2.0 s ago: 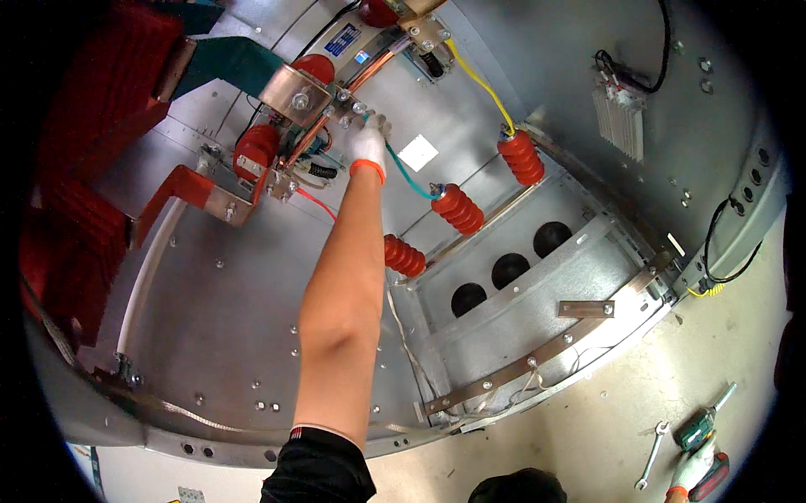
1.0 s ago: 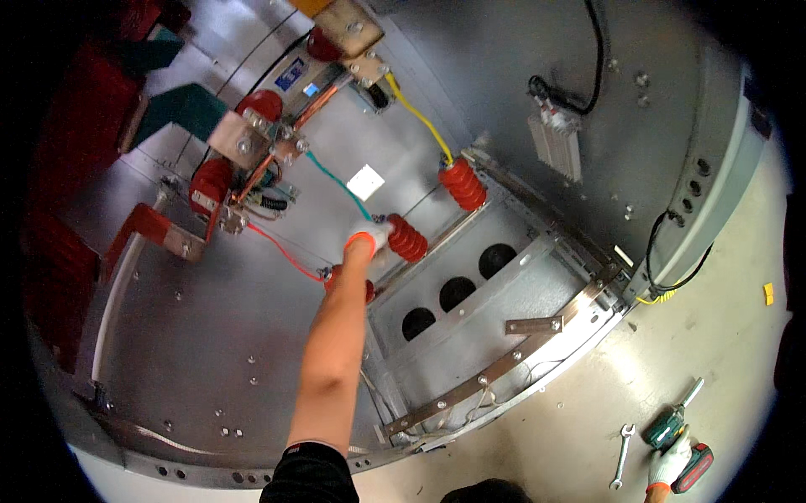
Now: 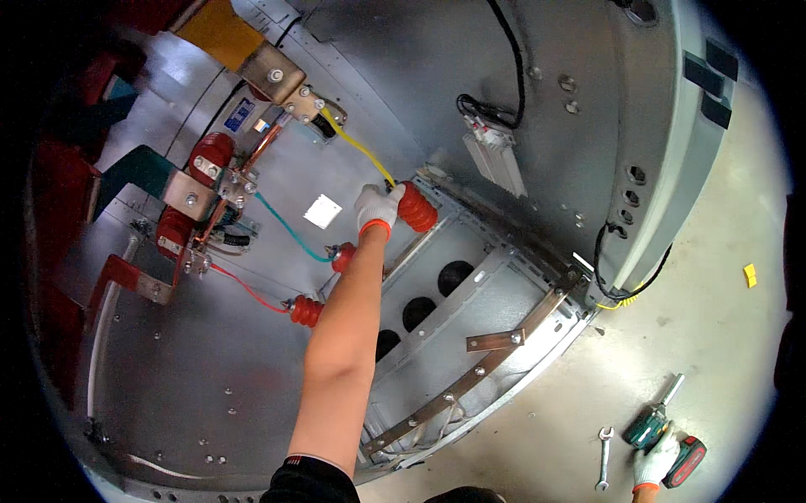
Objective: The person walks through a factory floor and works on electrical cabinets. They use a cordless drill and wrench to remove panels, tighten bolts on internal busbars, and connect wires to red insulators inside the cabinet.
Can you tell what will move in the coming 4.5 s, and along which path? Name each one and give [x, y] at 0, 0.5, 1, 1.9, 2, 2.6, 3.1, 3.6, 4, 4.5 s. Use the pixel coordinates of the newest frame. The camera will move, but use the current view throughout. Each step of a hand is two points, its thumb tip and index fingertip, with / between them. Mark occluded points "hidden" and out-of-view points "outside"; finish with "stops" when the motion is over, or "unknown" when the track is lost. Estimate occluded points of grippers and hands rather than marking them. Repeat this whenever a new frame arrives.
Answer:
left hand: [399, 188]/[375, 189] [394, 184]/[384, 193] [448, 293]/[431, 291] [472, 457]/[469, 449] [444, 459]/[446, 448] unknown
right hand: [645, 456]/[677, 423] [642, 455]/[676, 426] [644, 452]/[675, 422] [647, 436]/[669, 419] [645, 439]/[666, 423] [646, 433]/[659, 422] [642, 435]/[658, 418] [653, 438]/[658, 436] [644, 434]/[657, 418] [647, 436]/[662, 415]

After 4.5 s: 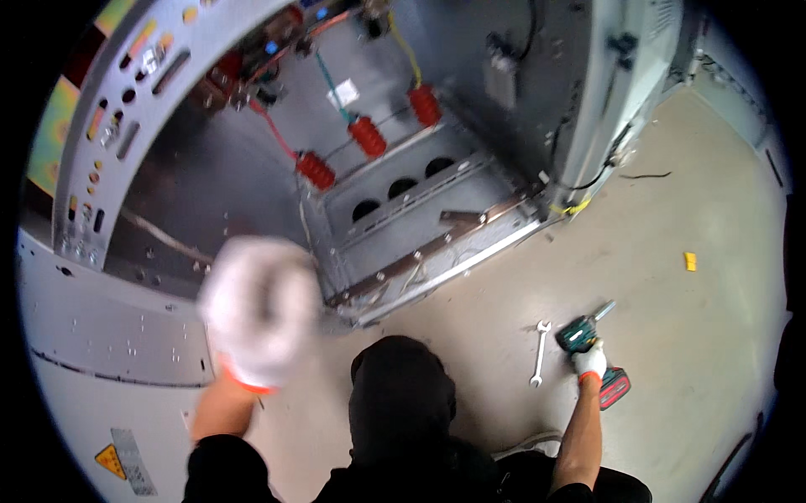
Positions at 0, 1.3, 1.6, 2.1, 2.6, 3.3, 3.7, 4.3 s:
left hand: [292, 269]/[292, 259] [375, 411]/[371, 411] [372, 405]/[370, 404] [381, 400]/[380, 398] [346, 304]/[346, 294] [330, 301]/[327, 300] [353, 295]/[357, 292] [379, 324]/[353, 314]

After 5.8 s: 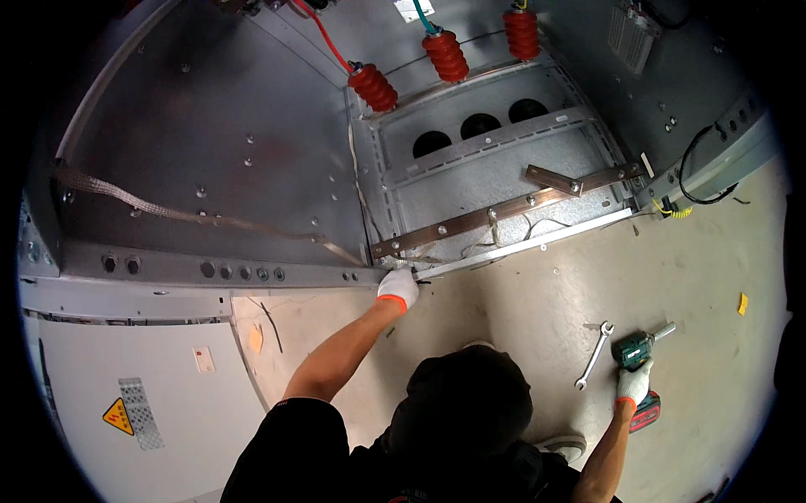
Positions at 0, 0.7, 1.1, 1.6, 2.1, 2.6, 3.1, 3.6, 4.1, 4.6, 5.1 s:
left hand: [407, 276]/[406, 272] [441, 281]/[429, 267] [448, 278]/[445, 264] [457, 253]/[446, 248] [410, 229]/[404, 224] [418, 243]/[418, 243] [416, 262]/[416, 248] [420, 270]/[422, 247] [416, 268]/[418, 240] [420, 258]/[416, 242] [417, 274]/[429, 256]

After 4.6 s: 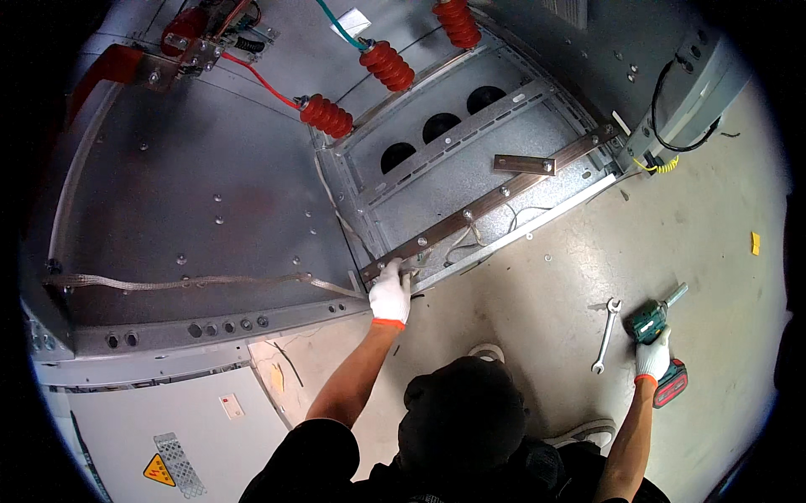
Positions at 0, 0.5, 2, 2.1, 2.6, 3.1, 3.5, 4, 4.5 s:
left hand: [406, 273]/[400, 259] [409, 289]/[419, 268] [452, 269]/[448, 267] [460, 262]/[455, 263] [438, 281]/[445, 290] outside [359, 469]/[388, 466] outside outside
right hand: [651, 341]/[664, 328] [650, 340]/[662, 329] [648, 340]/[661, 331] [649, 344]/[663, 335] [638, 314]/[645, 299] outside unknown

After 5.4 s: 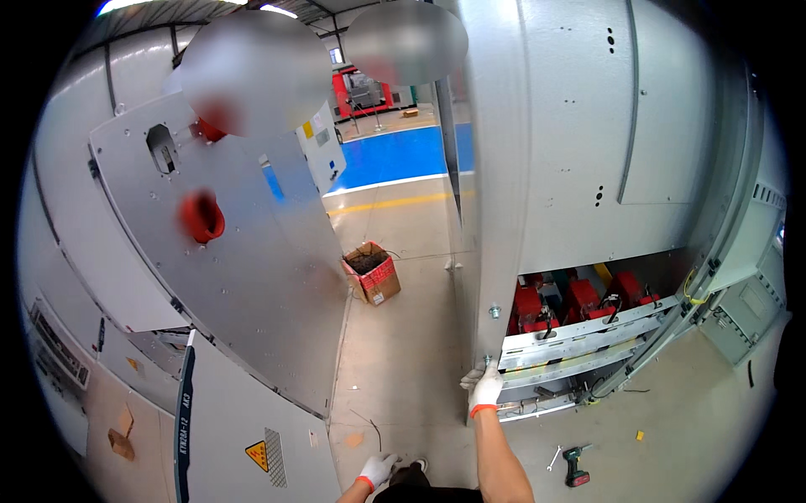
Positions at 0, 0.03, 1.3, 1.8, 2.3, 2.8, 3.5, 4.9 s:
steel bolt with washers: hidden hidden hidden hidden [431, 429] [463, 419] [473, 406] [478, 403]
left hand: [397, 457]/[402, 461] [397, 453]/[402, 458] [412, 405]/[417, 414] [401, 399]/[401, 406] [437, 419]/[440, 429] [431, 422]/[434, 431] [412, 427]/[411, 434] [450, 414]/[455, 422]
right hand: [496, 359]/[479, 365] [498, 359]/[481, 366] [509, 370]/[493, 378] [515, 368]/[499, 378] [425, 426]/[439, 423] [461, 419]/[464, 419] [474, 408]/[474, 409] [450, 429]/[454, 433]

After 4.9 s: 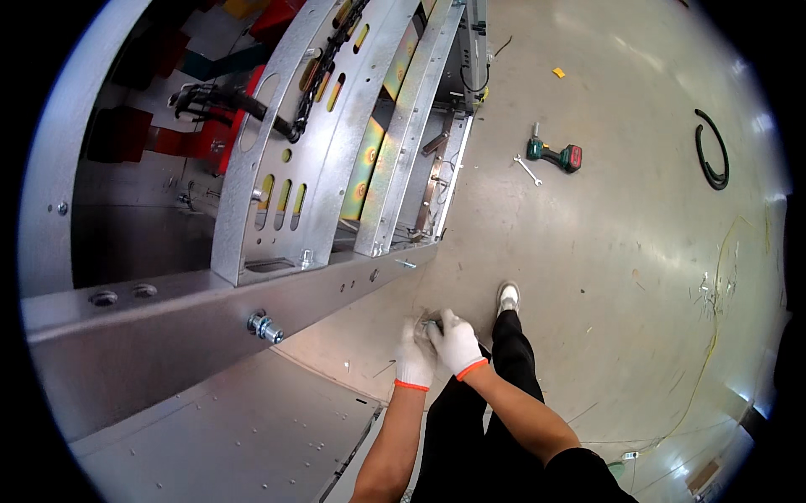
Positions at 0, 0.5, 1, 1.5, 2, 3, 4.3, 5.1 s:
steel bolt with washers: [432, 323] [446, 262] [432, 253] [432, 253] [434, 251] [432, 252] hidden hidden
left hand: [407, 318]/[423, 310] [405, 268]/[413, 253] [402, 268]/[414, 260] [400, 267]/[405, 256] [395, 270]/[402, 259] [396, 270]/[409, 263] [408, 265]/[418, 255] [420, 380]/[422, 368]
right hand: [432, 324]/[441, 319] [449, 262]/[447, 259] [437, 254]/[437, 252] [438, 251]/[438, 252] [438, 247]/[436, 257] [435, 245]/[430, 259] [440, 237]/[437, 248] [453, 292]/[466, 296]

